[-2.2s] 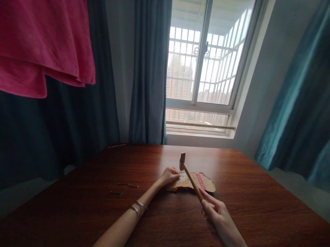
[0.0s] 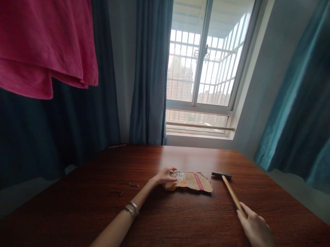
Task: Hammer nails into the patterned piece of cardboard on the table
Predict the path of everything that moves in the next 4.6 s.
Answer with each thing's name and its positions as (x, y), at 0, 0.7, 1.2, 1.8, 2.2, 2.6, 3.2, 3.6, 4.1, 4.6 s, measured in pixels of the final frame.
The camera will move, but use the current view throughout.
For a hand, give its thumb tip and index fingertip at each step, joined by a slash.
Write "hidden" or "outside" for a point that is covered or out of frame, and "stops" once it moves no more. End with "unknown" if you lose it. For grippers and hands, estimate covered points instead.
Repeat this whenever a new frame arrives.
small metal nail: (122, 193) hidden hidden (128, 188) (151, 191) (181, 195) (181, 195) (181, 183) (183, 168) (181, 172)
left hand: (176, 181)/(177, 172) (163, 165)/(164, 164) (124, 191)/(123, 193) (127, 187)/(127, 189) (138, 183)/(138, 185) (176, 198)/(175, 199) (178, 202)/(178, 203) (176, 191)/(181, 191) (175, 170)/(178, 160) (178, 172)/(181, 163)
right hand: (241, 210)/(240, 205) (239, 216)/(237, 210) (240, 217)/(239, 211) (240, 216)/(239, 210) (237, 210)/(236, 206) (184, 191)/(183, 197) (179, 195)/(180, 201) (183, 182)/(181, 187) (183, 169)/(182, 169) (182, 173)/(181, 172)

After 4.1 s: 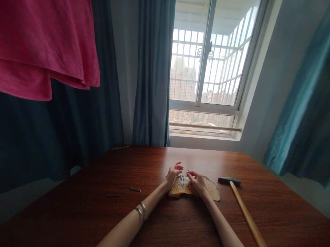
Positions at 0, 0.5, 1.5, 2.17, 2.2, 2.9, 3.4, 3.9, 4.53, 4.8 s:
wooden-handled hammer: (241, 204) (241, 204) (241, 204) (241, 204) (241, 204) (242, 200) (205, 190) (204, 188) (201, 189) (201, 191)
small metal nail: (188, 173) (186, 177) (186, 180) stops
left hand: (180, 174)/(182, 163) (183, 176)/(185, 167) (186, 179)/(186, 178) (185, 178)/(186, 178) (185, 178)/(186, 178) (186, 179)/(186, 179) stops
right hand: (187, 174)/(187, 173) (186, 178)/(186, 176) (186, 180)/(185, 178) (245, 203)/(249, 201) (249, 209)/(256, 208) (252, 217)/(248, 211) (215, 203)/(212, 193) (214, 200)/(210, 189) (212, 201)/(208, 191) (211, 203)/(208, 192)

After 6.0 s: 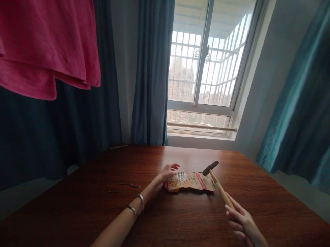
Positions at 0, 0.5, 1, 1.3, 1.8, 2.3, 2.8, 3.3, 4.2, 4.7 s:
wooden-handled hammer: (222, 190) (229, 195) (234, 197) (235, 199) (235, 203) (236, 207) stops
small metal nail: (113, 191) (113, 191) (113, 191) (113, 191) (113, 191) hidden hidden hidden (181, 188) (183, 186)
left hand: (176, 172)/(180, 167) (178, 189)/(179, 172) (174, 193)/(178, 174) (174, 193)/(178, 175) (174, 195)/(178, 171) (157, 174)/(157, 173) (115, 190)/(112, 192) (116, 191)/(120, 193) (177, 187)/(178, 189) (180, 192)/(183, 193)
right hand: (226, 205)/(226, 194) (239, 217)/(238, 212) (248, 214)/(246, 219) (243, 218)/(241, 217) unknown

